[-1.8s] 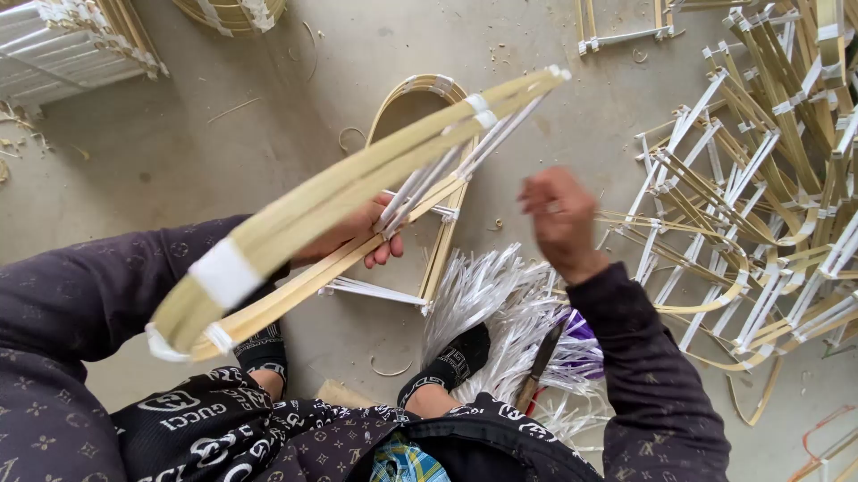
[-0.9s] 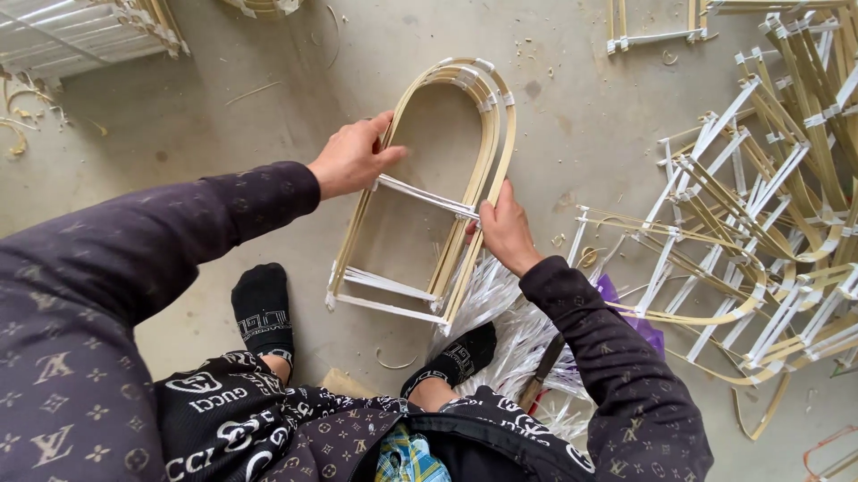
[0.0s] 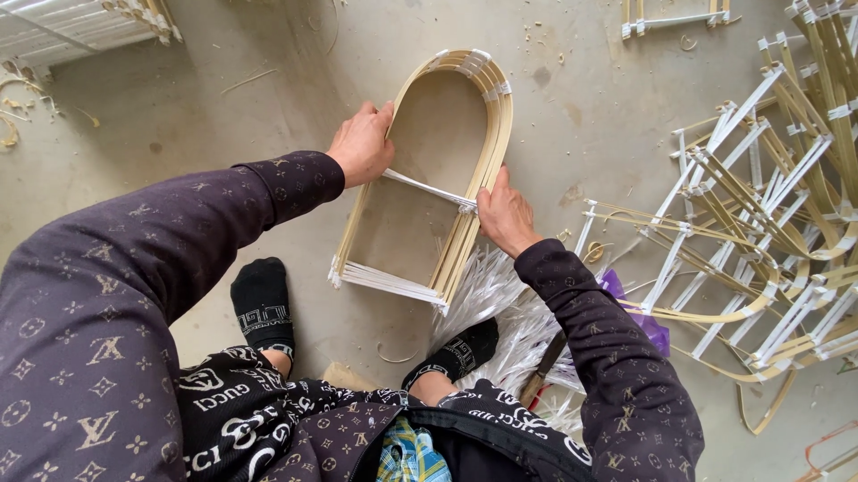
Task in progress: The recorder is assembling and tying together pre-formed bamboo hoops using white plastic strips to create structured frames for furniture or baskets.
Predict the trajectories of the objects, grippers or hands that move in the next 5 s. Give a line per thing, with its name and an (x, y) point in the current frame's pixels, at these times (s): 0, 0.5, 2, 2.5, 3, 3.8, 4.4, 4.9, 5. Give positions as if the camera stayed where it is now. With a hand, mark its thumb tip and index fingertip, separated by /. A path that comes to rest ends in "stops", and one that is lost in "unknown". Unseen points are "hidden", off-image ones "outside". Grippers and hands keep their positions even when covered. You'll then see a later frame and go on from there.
arched bamboo frame with white crossbars: (674, 264) (674, 264) (674, 264) (674, 264) (674, 264) (673, 278) (713, 213) (618, 197) (617, 194)
left hand: (382, 141)/(390, 113) (391, 139)/(369, 93) (380, 136)/(388, 113) (389, 142)/(385, 89) (386, 142)/(381, 89) (345, 91)/(326, 47) (502, 85)/(506, 50) (619, 99)/(621, 78) (607, 77)/(604, 77)
right hand: (487, 188)/(497, 169) (540, 203)/(548, 190) (483, 178)/(499, 164) (481, 175)/(502, 158) (480, 174)/(505, 152) (671, 301)/(684, 318) (713, 262)/(692, 258) (673, 226)/(645, 229) (671, 225)/(644, 228)

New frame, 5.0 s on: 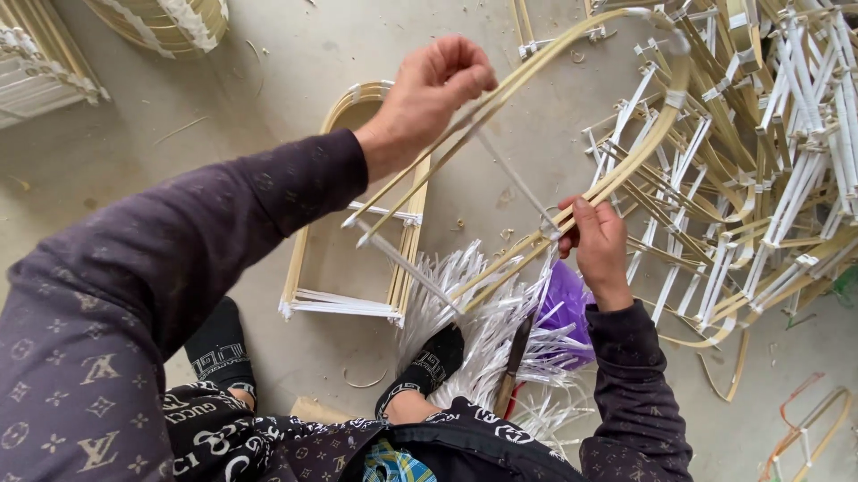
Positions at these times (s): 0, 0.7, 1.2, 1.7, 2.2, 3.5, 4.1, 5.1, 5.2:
arched bamboo frame with white crossbars: (516, 174) (425, 182) (369, 211) (360, 202) (359, 200) (414, 182) stops
arched bamboo frame with white crossbars: hidden hidden hidden hidden hidden (651, 219) (633, 218) (599, 223) (602, 224)
left hand: (486, 75)/(485, 76) (411, 124)/(395, 74) (338, 172)/(349, 157) (321, 170)/(330, 133) (326, 173)/(328, 128) (219, 113)/(214, 119) (223, 117)/(220, 123) (399, 149)/(413, 109) (486, 242)/(528, 196)
right hand: (583, 200)/(564, 207) (495, 189)/(481, 200) (439, 194)/(446, 202) (434, 192)/(448, 154) (429, 195)/(448, 158) (626, 235)/(627, 233) (644, 242)/(634, 244) (618, 249)/(609, 254) (613, 248)/(604, 250)

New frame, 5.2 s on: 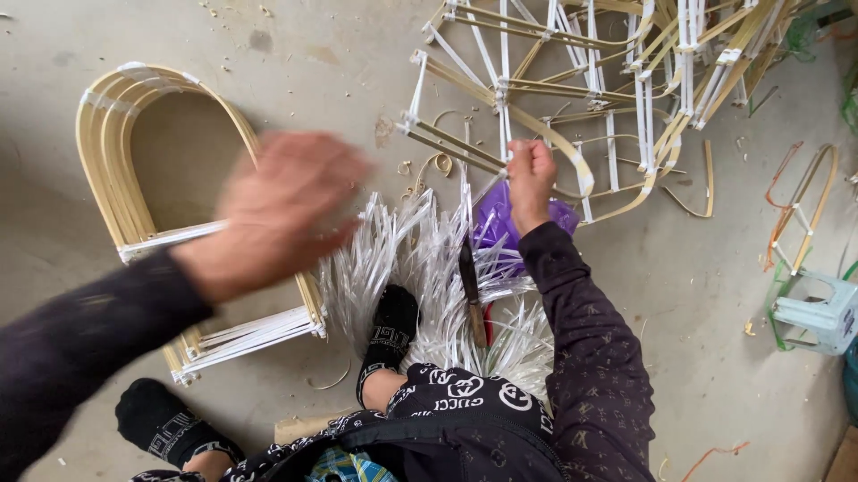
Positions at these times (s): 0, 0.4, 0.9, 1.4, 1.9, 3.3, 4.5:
arched bamboo frame with white crossbars: (499, 123) (487, 118) (503, 159) (469, 128) (426, 90) (276, 8) (217, 177)
knife with dark blade and wooden handle: (472, 289) (472, 289) (472, 289) (472, 289) (465, 281) (487, 240) (406, 303)
left hand: (347, 223)/(358, 155) (441, 200)/(484, 157) (460, 186)/(488, 181) (336, 85)/(334, 94) (355, 136)/(376, 124) (228, 57)/(232, 49) (134, 206)/(60, 131)
right hand: (520, 145)/(513, 151) (501, 161)/(492, 167) (517, 177)/(508, 181) (481, 224)/(478, 222) (454, 267)/(467, 248) (462, 187)/(473, 164) (281, 100)/(287, 81)

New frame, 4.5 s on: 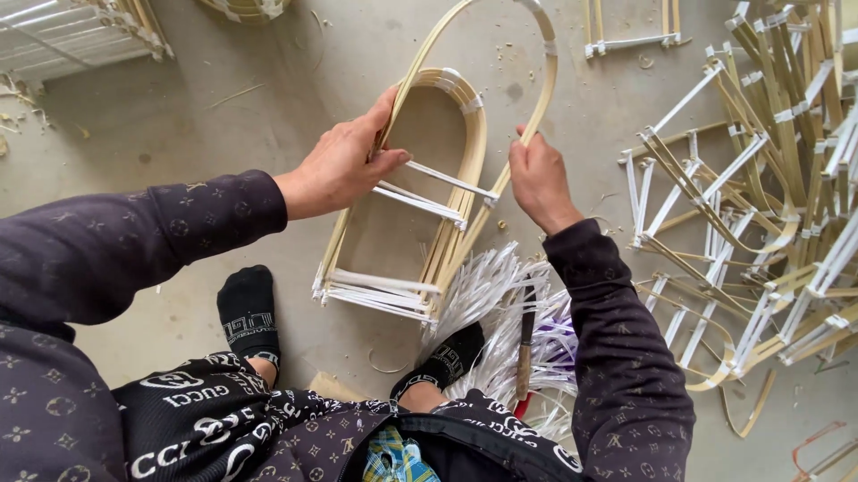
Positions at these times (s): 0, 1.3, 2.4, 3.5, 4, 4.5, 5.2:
arched bamboo frame with white crossbars: (442, 167) (405, 206) (407, 202) (408, 199) (406, 199) (407, 196) (419, 187)
left hand: (400, 157)/(397, 84) (369, 157)/(377, 129) (374, 150)/(376, 135) (374, 150)/(375, 133) (371, 149)/(372, 129) (371, 148)/(374, 125) (397, 140)/(376, 93)
right hand: (515, 144)/(521, 132) (473, 184)/(476, 194) (477, 182)/(487, 184) (479, 180)/(478, 189) (482, 180)/(479, 192) (479, 178)/(476, 189) (481, 167)/(499, 155)

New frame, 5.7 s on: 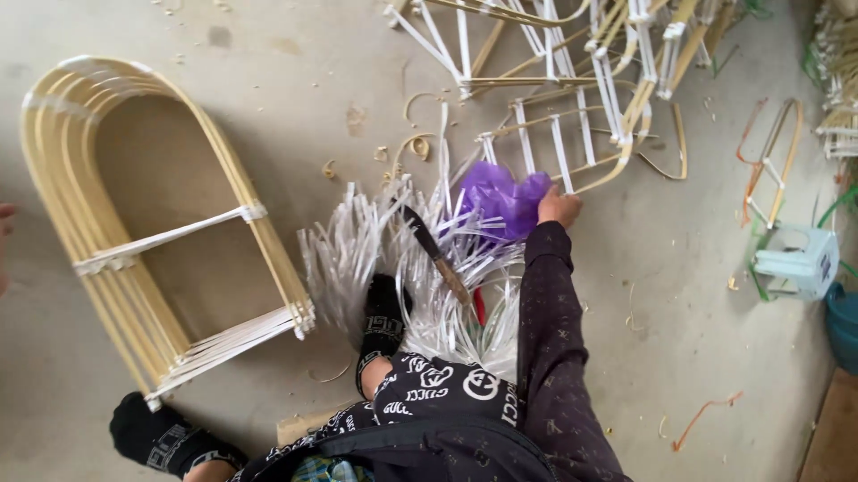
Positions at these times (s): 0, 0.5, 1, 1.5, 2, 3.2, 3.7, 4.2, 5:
arched bamboo frame with white crossbars: (560, 145) (609, 152) (419, 89) (99, 254) (141, 245) (151, 224) (151, 224) (151, 224) hidden
arched bamboo frame with white crossbars: hidden hidden hidden (508, 165) (508, 165) (588, 131) (595, 138) (637, 20) (37, 302)
purple plastic bag: (504, 201) (507, 206) (493, 186) (493, 186) (493, 186) (493, 186) (506, 193) (482, 187) (482, 187)
right hand: (553, 173)/(564, 183) (640, 166)/(624, 171) (548, 157)/(524, 126) (232, 238)/(226, 169) (252, 234)/(253, 173) (572, 174)/(571, 175) (620, 142)/(616, 145) (564, 201)/(576, 155) (197, 233)/(193, 158)

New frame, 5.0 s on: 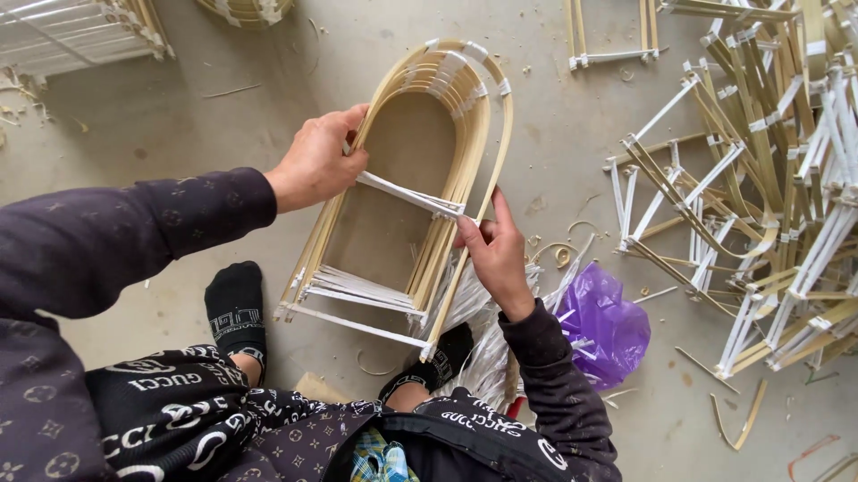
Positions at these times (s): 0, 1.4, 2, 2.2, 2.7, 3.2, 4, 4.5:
arched bamboo frame with white crossbars: (406, 198) (412, 176) (407, 183) (407, 183) (407, 183) (407, 183) (407, 183) hidden
arched bamboo frame with white crossbars: hidden hidden (687, 243) (676, 251) (574, 266) (649, 309) (465, 190) (413, 191)
arched bamboo frame with white crossbars: hidden hidden (704, 193) (698, 188) (619, 158) stops
left hand: (358, 149)/(376, 104) (358, 147)/(361, 117) (303, 94)/(289, 68) (303, 88)/(292, 61) (309, 88)/(300, 60) (292, 75)/(285, 52) (407, 48)/(434, 60) (383, 106)/(374, 40)
right hand: (464, 218)/(490, 175) (447, 208)/(477, 169) (610, 233)/(663, 228) (605, 242)/(603, 249) (612, 296)/(611, 311) (732, 317)/(755, 329) (595, 137)/(586, 113) (504, 150)/(499, 129)

